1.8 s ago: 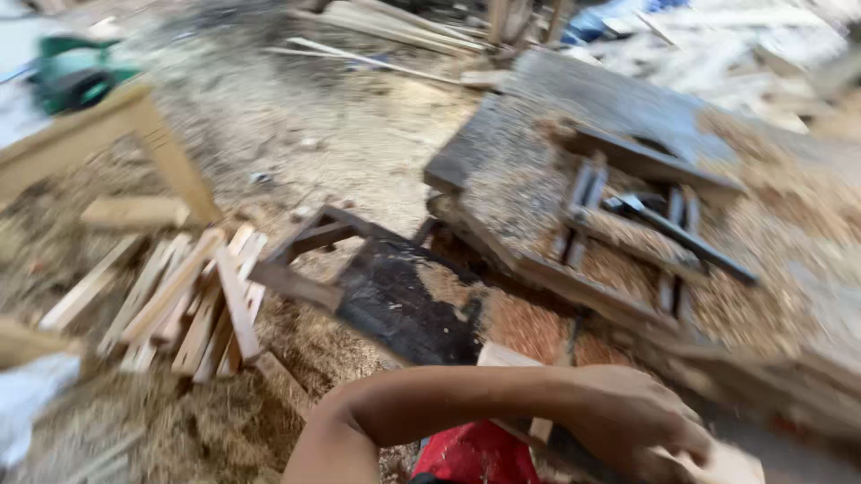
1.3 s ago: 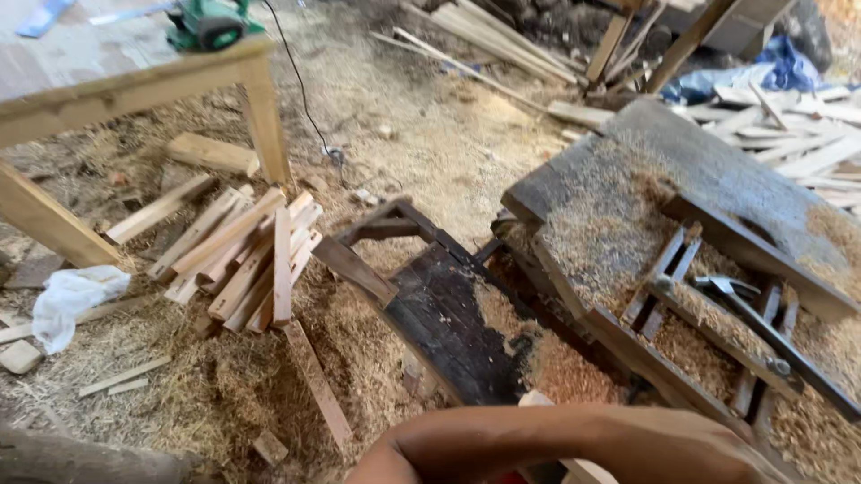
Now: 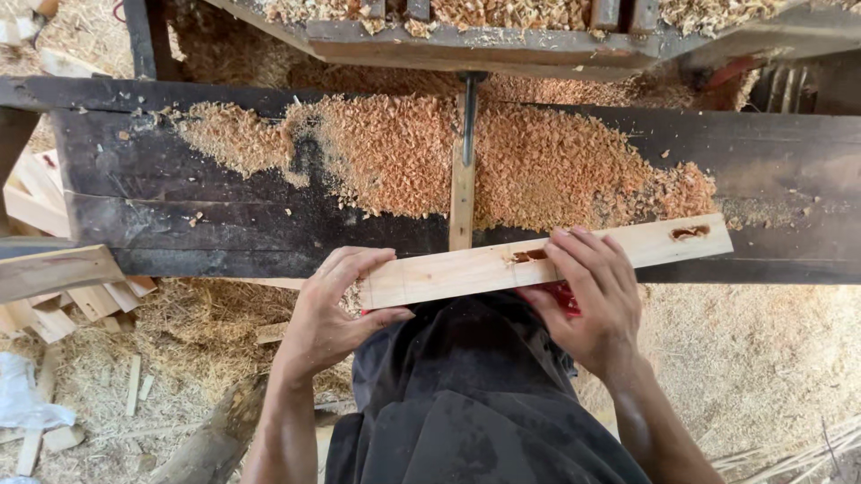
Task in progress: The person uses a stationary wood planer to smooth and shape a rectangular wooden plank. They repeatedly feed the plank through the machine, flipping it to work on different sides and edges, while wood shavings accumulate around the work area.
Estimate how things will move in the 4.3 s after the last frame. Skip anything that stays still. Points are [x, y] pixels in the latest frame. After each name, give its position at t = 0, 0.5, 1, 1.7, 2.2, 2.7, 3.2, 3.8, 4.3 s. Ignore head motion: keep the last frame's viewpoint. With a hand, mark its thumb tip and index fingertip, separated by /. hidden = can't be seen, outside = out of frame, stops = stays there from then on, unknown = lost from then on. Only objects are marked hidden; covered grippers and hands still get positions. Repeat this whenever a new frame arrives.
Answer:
pale wooden plank with mortise slots: [545, 262] [545, 264] [599, 219] [587, 187] [582, 185] [585, 180] [588, 169] [595, 178] [596, 184]
left hand: [409, 319]/[391, 252] [411, 314]/[386, 249] [444, 251]/[410, 206] [446, 224]/[421, 190] [448, 219]/[422, 185] [448, 211]/[422, 180] [448, 190]/[423, 166] [444, 199]/[420, 174] [452, 215]/[432, 188]
right hand: [522, 292]/[545, 248] [538, 305]/[568, 246] [506, 268]/[524, 212] [517, 228]/[532, 183] [521, 226]/[533, 187] [520, 220]/[535, 176] [522, 216]/[537, 166] [522, 218]/[535, 166] [527, 225]/[540, 182]

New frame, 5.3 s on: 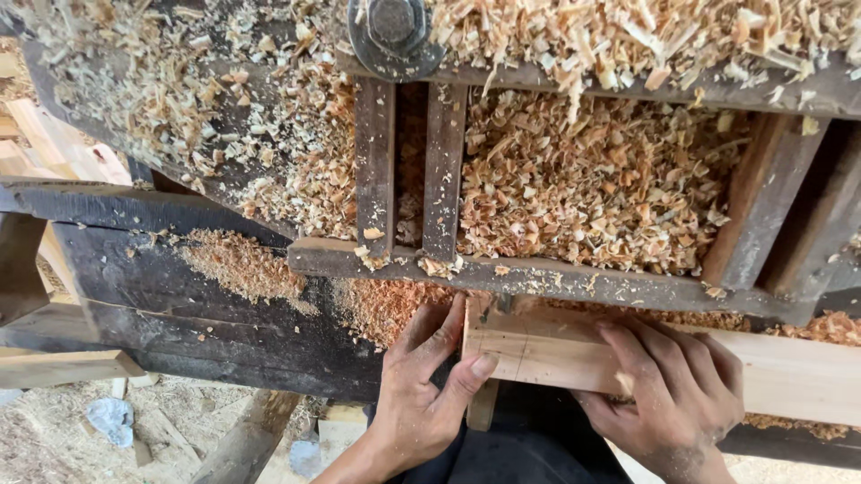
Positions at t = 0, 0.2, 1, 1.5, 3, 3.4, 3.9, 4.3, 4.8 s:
pale wooden plank with mortise slots: [679, 360] [679, 362] [674, 378] [676, 367] [680, 367] [685, 362] [679, 376] [673, 361] [676, 371]
left hand: [487, 359]/[465, 299] [487, 360]/[463, 300] [495, 392]/[472, 335] [497, 379]/[475, 315] [508, 390]/[480, 332] [504, 364]/[470, 302] [492, 403]/[469, 343] [496, 382]/[471, 324] [493, 395]/[470, 334]
right hand: [580, 359]/[610, 320] [584, 361]/[612, 321] [588, 386]/[609, 346] [593, 372]/[614, 336] [599, 380]/[626, 336] [606, 365]/[629, 319] [593, 387]/[615, 341] [599, 369]/[624, 327] [596, 380]/[625, 335]

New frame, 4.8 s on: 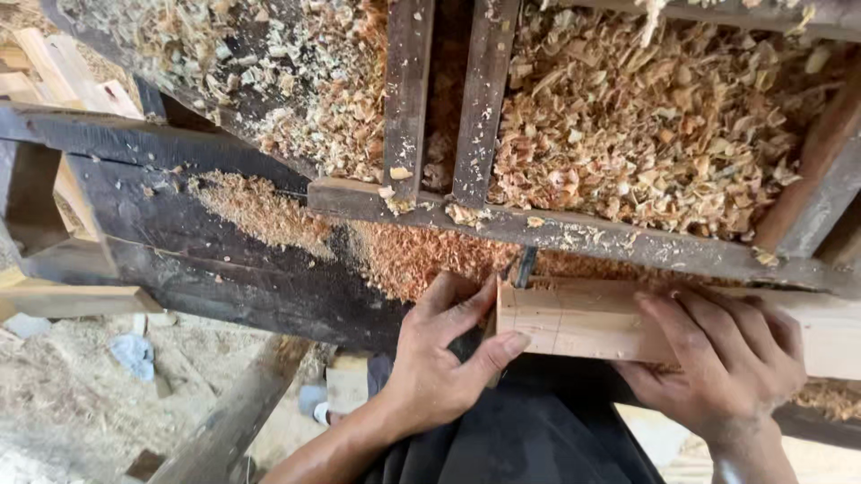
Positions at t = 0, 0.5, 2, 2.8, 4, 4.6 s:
pale wooden plank with mortise slots: [706, 328] [710, 319] [707, 358] [689, 370] [756, 364] [706, 454]
left hand: [514, 341]/[492, 282] [521, 327]/[497, 264] [490, 329]/[478, 265] [483, 321]/[472, 260] [509, 314]/[495, 254] [476, 385]/[464, 340]
right hand: [618, 335]/[654, 291] [625, 320]/[663, 278] [585, 335]/[632, 302] [571, 336]/[617, 306] [596, 315]/[639, 271] [540, 415]/[593, 406]

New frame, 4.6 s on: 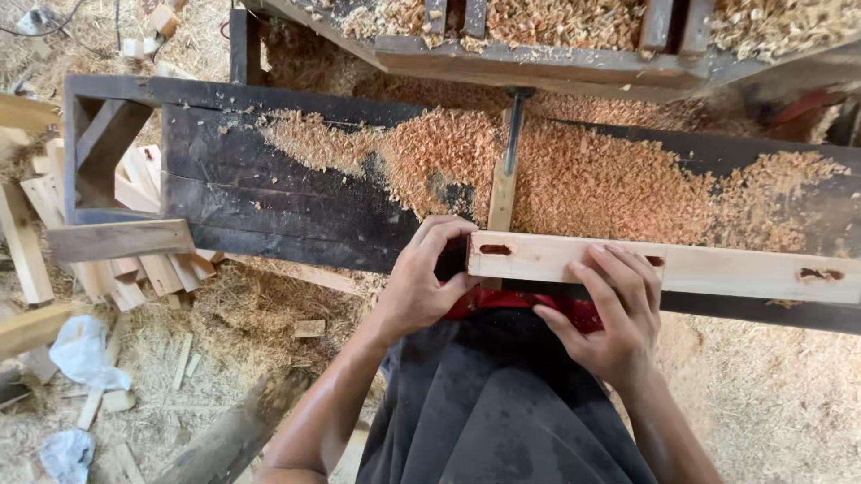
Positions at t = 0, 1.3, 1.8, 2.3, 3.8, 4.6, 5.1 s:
pale wooden plank with mortise slots: [669, 268] [397, 279] [357, 242] [342, 222] [347, 181] [343, 194] [356, 186]
left hand: [482, 272]/[471, 223] [453, 290]/[476, 263] [439, 281]/[434, 207] [452, 275]/[440, 214] [465, 212]/[442, 168] [465, 235]/[442, 179] [471, 220]/[450, 176]
right hand: [539, 303]/[579, 265] [520, 310]/[496, 289] [520, 303]/[546, 257] [505, 282]/[532, 248] [502, 251]/[536, 221] [507, 253]/[535, 224] [511, 256]/[541, 226]

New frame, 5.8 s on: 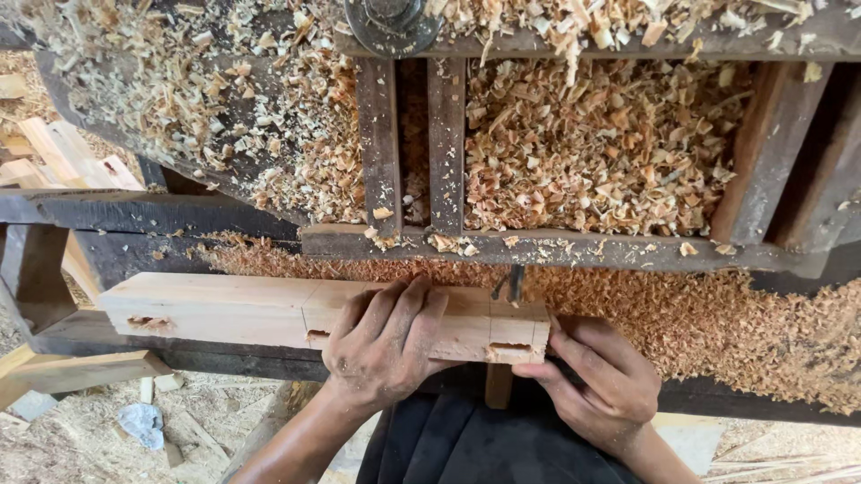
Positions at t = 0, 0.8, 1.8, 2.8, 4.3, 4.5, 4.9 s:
left hand: [474, 350]/[433, 282] [478, 366]/[448, 302] [480, 351]/[454, 293] [486, 356]/[449, 300] [464, 334]/[448, 285] [476, 351]/[444, 287] [480, 345]/[444, 281]
right hand: [518, 364]/[554, 328] [533, 378]/[568, 347] [534, 375]/[572, 336] [533, 368]/[562, 308] [528, 367]/[563, 312] [520, 370]/[556, 313] [521, 357]/[557, 301]

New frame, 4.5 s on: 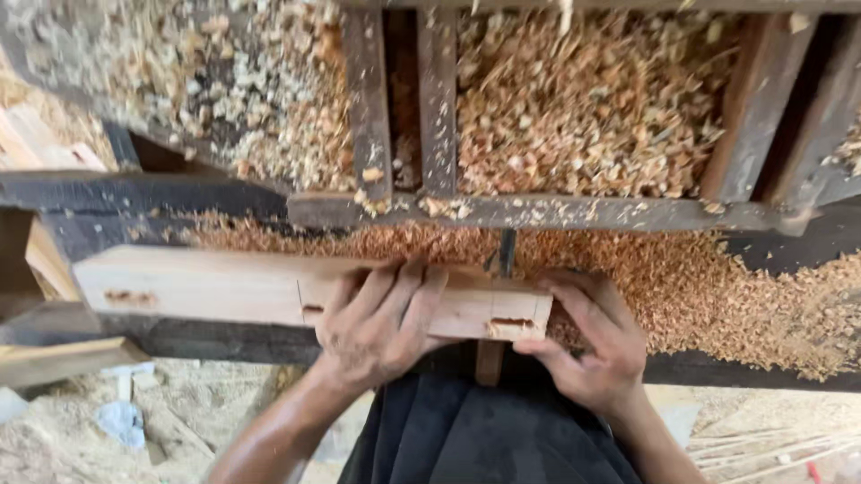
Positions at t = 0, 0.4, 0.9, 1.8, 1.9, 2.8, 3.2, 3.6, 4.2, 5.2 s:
pale wooden plank with mortise slots: [313, 292] [312, 295] [308, 310] [307, 294] [297, 275] [302, 283] [306, 279] [311, 284] [314, 290] [366, 364]
left hand: [468, 327]/[435, 262] [472, 320]/[435, 256] [482, 318]/[435, 272] [454, 318]/[424, 266] [444, 292]/[417, 243] [437, 293]/[417, 242] [448, 301]/[427, 260] [474, 308]/[436, 250] [461, 301]/[432, 247] [378, 362]/[308, 334]
right hand: [512, 345]/[547, 287] [513, 332]/[548, 274] [520, 320]/[555, 268] [504, 334]/[536, 286] [500, 321]/[533, 276] [507, 314]/[539, 261] [515, 331]/[550, 290] [522, 323]/[559, 282] [526, 323]/[556, 285] [534, 413]/[572, 366]

